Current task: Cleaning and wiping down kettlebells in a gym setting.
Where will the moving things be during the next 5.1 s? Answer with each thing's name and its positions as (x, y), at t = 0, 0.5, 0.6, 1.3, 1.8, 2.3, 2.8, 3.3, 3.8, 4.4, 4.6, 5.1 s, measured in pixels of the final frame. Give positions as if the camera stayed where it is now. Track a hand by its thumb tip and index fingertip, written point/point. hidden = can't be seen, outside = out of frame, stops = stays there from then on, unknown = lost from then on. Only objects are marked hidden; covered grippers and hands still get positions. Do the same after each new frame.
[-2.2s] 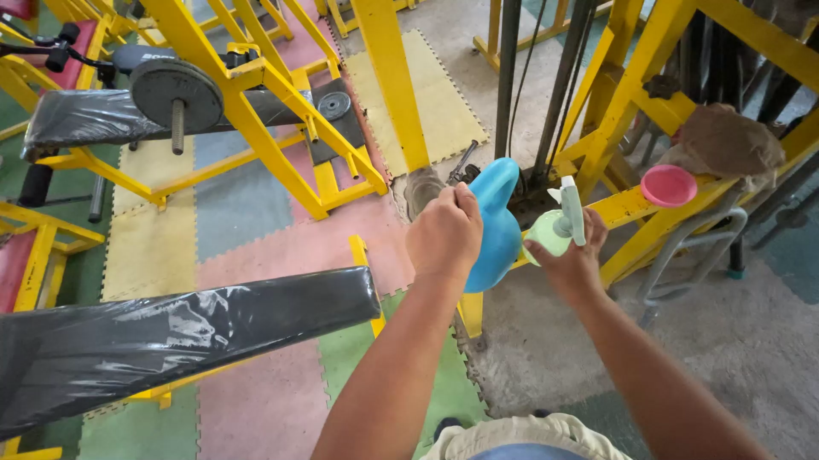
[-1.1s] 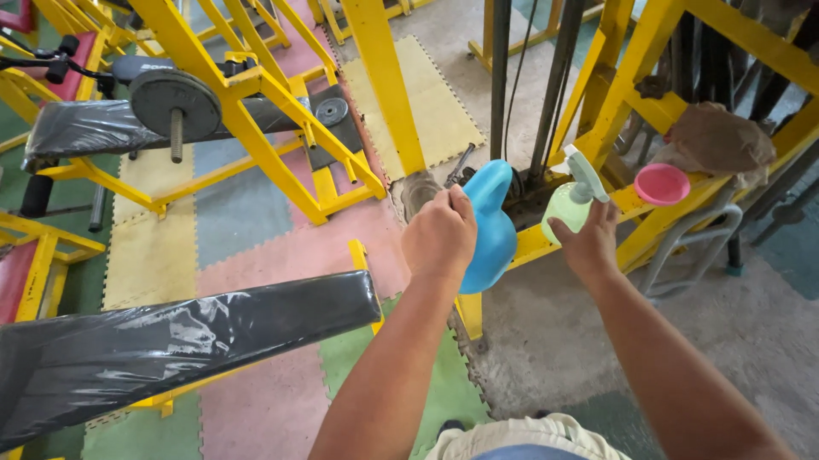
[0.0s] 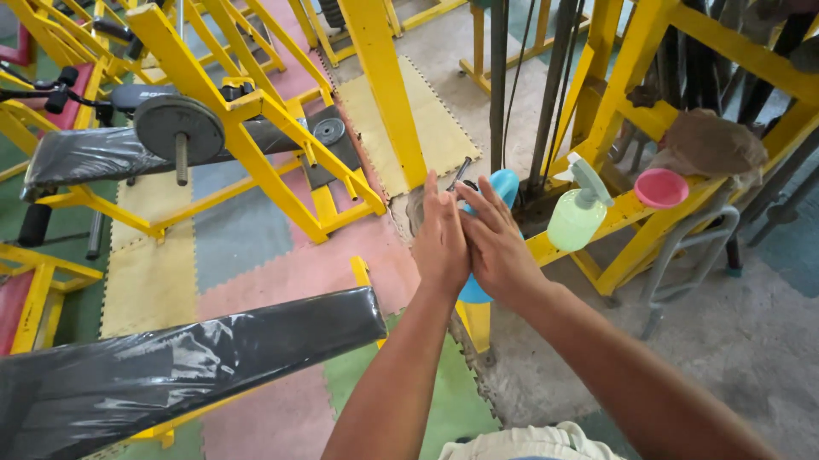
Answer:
blue kettlebell: (488, 239) (488, 239) (488, 239) (488, 239) (488, 239) (462, 241) (442, 238) (435, 235) (435, 235) (435, 235) (435, 235) (450, 239)
round brown and dark blue cloth: (418, 211) (418, 211) (418, 211) (418, 211) (418, 211) (418, 211) (397, 219) (385, 149) (322, 133) (424, 176) (465, 212) (406, 271)
left hand: (446, 199)/(430, 173) (499, 214)/(443, 170) (494, 214)/(452, 178) (488, 216)/(462, 184) (485, 212)/(467, 185) (422, 242)/(424, 249) (416, 243)/(418, 251) (427, 210)/(418, 207) (415, 232)/(391, 203) (433, 237)/(406, 190) (427, 230)/(421, 192) (442, 230)/(436, 195)
right hand: (469, 238)/(452, 209) (446, 245)/(443, 214) (445, 243)/(440, 212) (446, 243)/(446, 205) (444, 235)/(443, 204) (448, 233)/(457, 235) (434, 240)/(440, 244) (434, 229)/(448, 160) (418, 214)/(441, 208) (494, 215)/(505, 196) (532, 235)/(549, 223) (427, 336)/(441, 277)

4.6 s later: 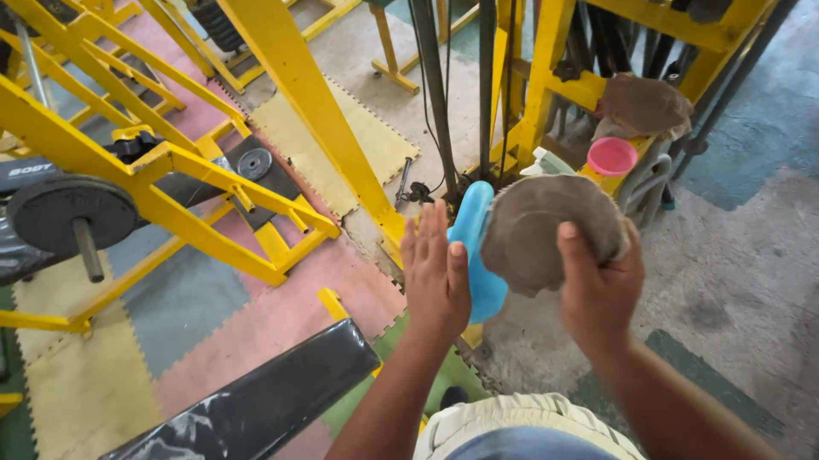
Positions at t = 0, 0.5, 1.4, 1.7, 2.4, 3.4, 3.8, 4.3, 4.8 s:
blue kettlebell: (472, 258) (480, 250) (477, 259) (477, 259) (485, 256) (484, 261) (498, 254) (495, 270) (492, 270)
round brown and dark blue cloth: (550, 231) (480, 307) (517, 237) (522, 243) (500, 325) (529, 321) (514, 319) (529, 288) (538, 270)
left hand: (458, 246)/(438, 206) (470, 242)/(450, 206) (491, 254)/(464, 209) (485, 248)/(461, 209) (484, 245)/(461, 207) (483, 248)/(478, 204) (494, 232)/(471, 205) (497, 236)/(485, 215) (461, 219)/(469, 215)
right hand: (570, 230)/(582, 214) (464, 351)/(470, 289) (523, 228)/(502, 233) (530, 237)/(518, 266) (518, 295)/(487, 298) (514, 310)/(516, 263) (484, 323)/(476, 282) (449, 272)/(454, 242) (533, 292)/(534, 270)

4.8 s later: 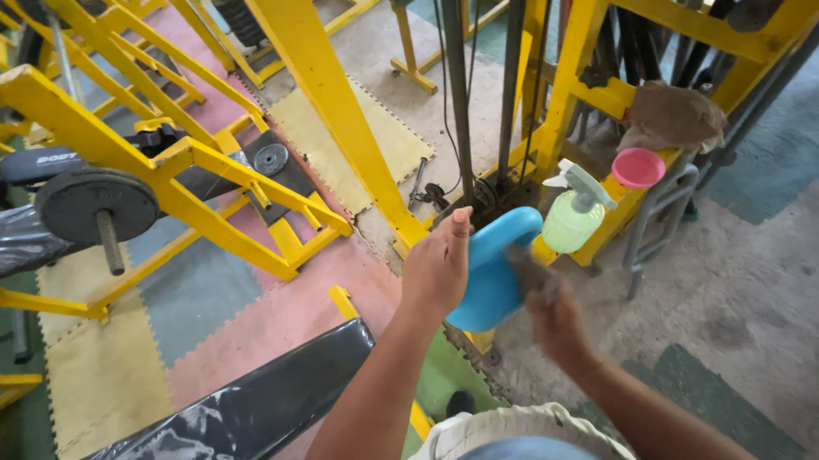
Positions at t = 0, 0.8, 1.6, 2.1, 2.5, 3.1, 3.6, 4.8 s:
blue kettlebell: (490, 271) (497, 280) (517, 278) (517, 282) (515, 279) (521, 273) (523, 279) (521, 264)
round brown and dark blue cloth: (531, 272) (501, 230) (587, 218) (582, 249) (573, 269) (573, 276) (556, 316) (548, 281)
left hand: (461, 218)/(471, 215) (485, 233)/(459, 183) (540, 268)/(525, 211) (533, 268)/(521, 215) (529, 263)/(520, 211) (528, 250)/(521, 206) (529, 252)/(523, 212) (529, 240)/(523, 207)
right hand: (532, 296)/(535, 274) (481, 260)/(486, 223) (590, 239)/(578, 219) (586, 256)/(569, 257) (584, 272)/(571, 268) (587, 262)/(568, 261) (552, 310)/(531, 310) (510, 314)/(503, 291)

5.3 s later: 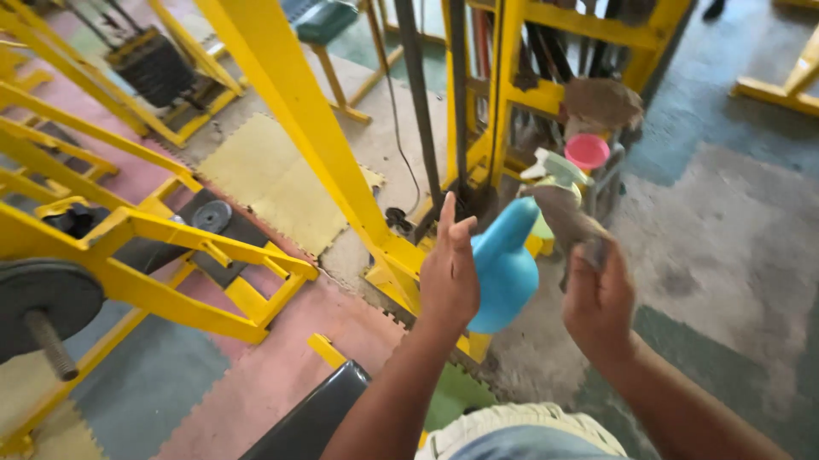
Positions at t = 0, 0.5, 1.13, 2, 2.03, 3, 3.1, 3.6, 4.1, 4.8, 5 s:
blue kettlebell: (499, 270) (523, 269) (521, 295) (526, 295) (527, 294) (517, 285) (517, 285) (513, 281) (517, 280) (515, 276) (511, 276)
round brown and dark blue cloth: (568, 224) (514, 259) (515, 269) (490, 274) (491, 275) (487, 303) (489, 310) (493, 321) (481, 320) (517, 330) (555, 331)
left hand: (459, 226)/(449, 194) (464, 257)/(441, 212) (484, 262)/(488, 239) (555, 252)/(521, 223) (554, 252)/(518, 223) (495, 303)/(458, 286) (499, 309)/(454, 299) (500, 314)/(454, 300) (477, 315)/(452, 300) (481, 311)/(502, 298) (520, 311)/(533, 300)
right hand: (579, 259)/(580, 232) (499, 316)/(476, 265) (540, 247)/(517, 221) (526, 243)/(519, 220) (527, 243)/(519, 221) (536, 242)/(519, 225) (536, 242)/(522, 226) (539, 240)/(522, 220) (542, 237)/(526, 220) (536, 230)/(520, 214) (536, 232)/(519, 215)

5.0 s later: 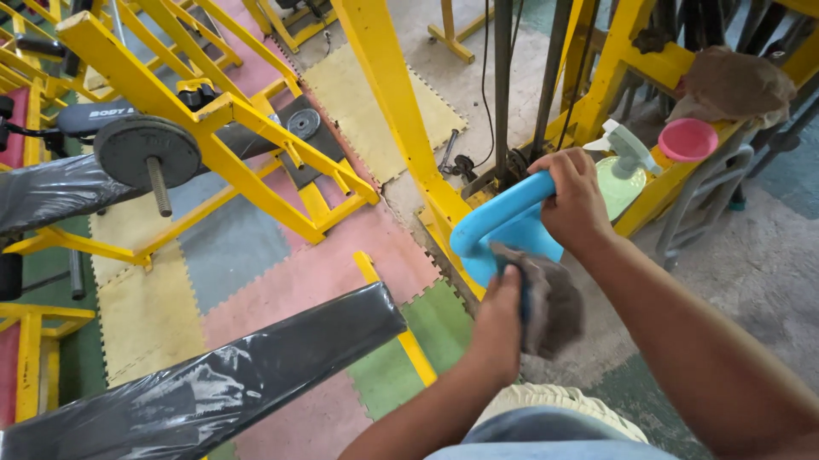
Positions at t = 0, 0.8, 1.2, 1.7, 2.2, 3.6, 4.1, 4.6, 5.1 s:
blue kettlebell: (511, 233) (498, 237) (499, 234) (504, 229) (508, 238) (450, 176) (447, 182) (439, 171) (445, 175)
round brown and dark blue cloth: (543, 300) (521, 254) (515, 258) (499, 270) (396, 236) (443, 227) (392, 188) (420, 177) (446, 173)
left hand: (510, 270)/(532, 265) (549, 279)/(565, 249) (545, 290)/(556, 263) (519, 313)/(536, 295) (404, 242)/(395, 231) (429, 210)/(452, 209) (374, 184)/(396, 175) (410, 170)/(431, 162) (437, 193)/(448, 207)
right hand: (553, 193)/(536, 169) (552, 195)/(530, 170) (548, 195)/(527, 171) (546, 192)/(525, 168) (549, 190)/(536, 160) (447, 189)/(484, 129) (463, 189)/(462, 125) (456, 182)/(457, 116) (460, 182)/(466, 119)

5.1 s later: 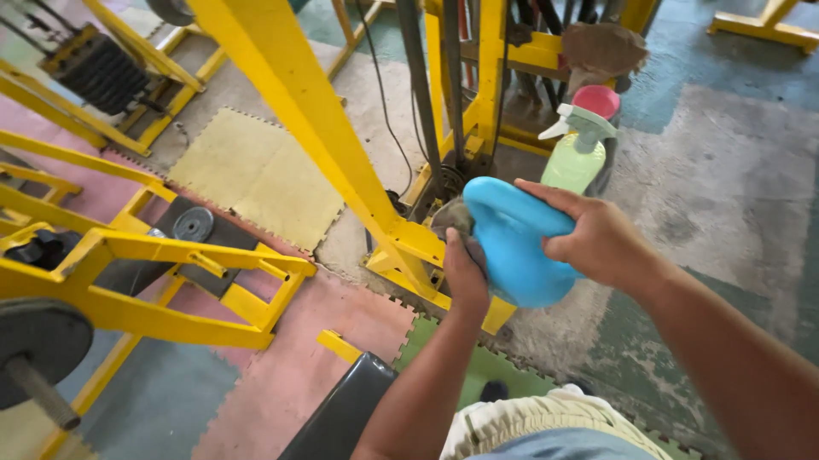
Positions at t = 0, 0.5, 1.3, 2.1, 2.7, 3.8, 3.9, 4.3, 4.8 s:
blue kettlebell: (523, 244) (531, 252) (555, 247) (564, 246) (562, 242) (562, 245) (561, 247) (557, 263) (552, 258)
round brown and dark blue cloth: (458, 230) (464, 271) (541, 298) (540, 291) (533, 273) (494, 247) (493, 247) (511, 199) (559, 196)
left hand: (456, 253)/(474, 264) (463, 266)/(472, 260) (531, 284)/(519, 276) (521, 277)/(545, 261) (530, 275)/(520, 266) (479, 209)/(496, 234) (476, 208)/(494, 232) (477, 181)/(501, 184) (585, 178)/(562, 192)
right hand: (548, 247)/(523, 181) (554, 251)/(532, 189) (573, 248)/(555, 190) (579, 250)/(564, 193) (579, 256)/(564, 196) (587, 250)/(572, 197) (584, 251)/(574, 204) (577, 258)/(569, 217) (535, 258)/(544, 243)

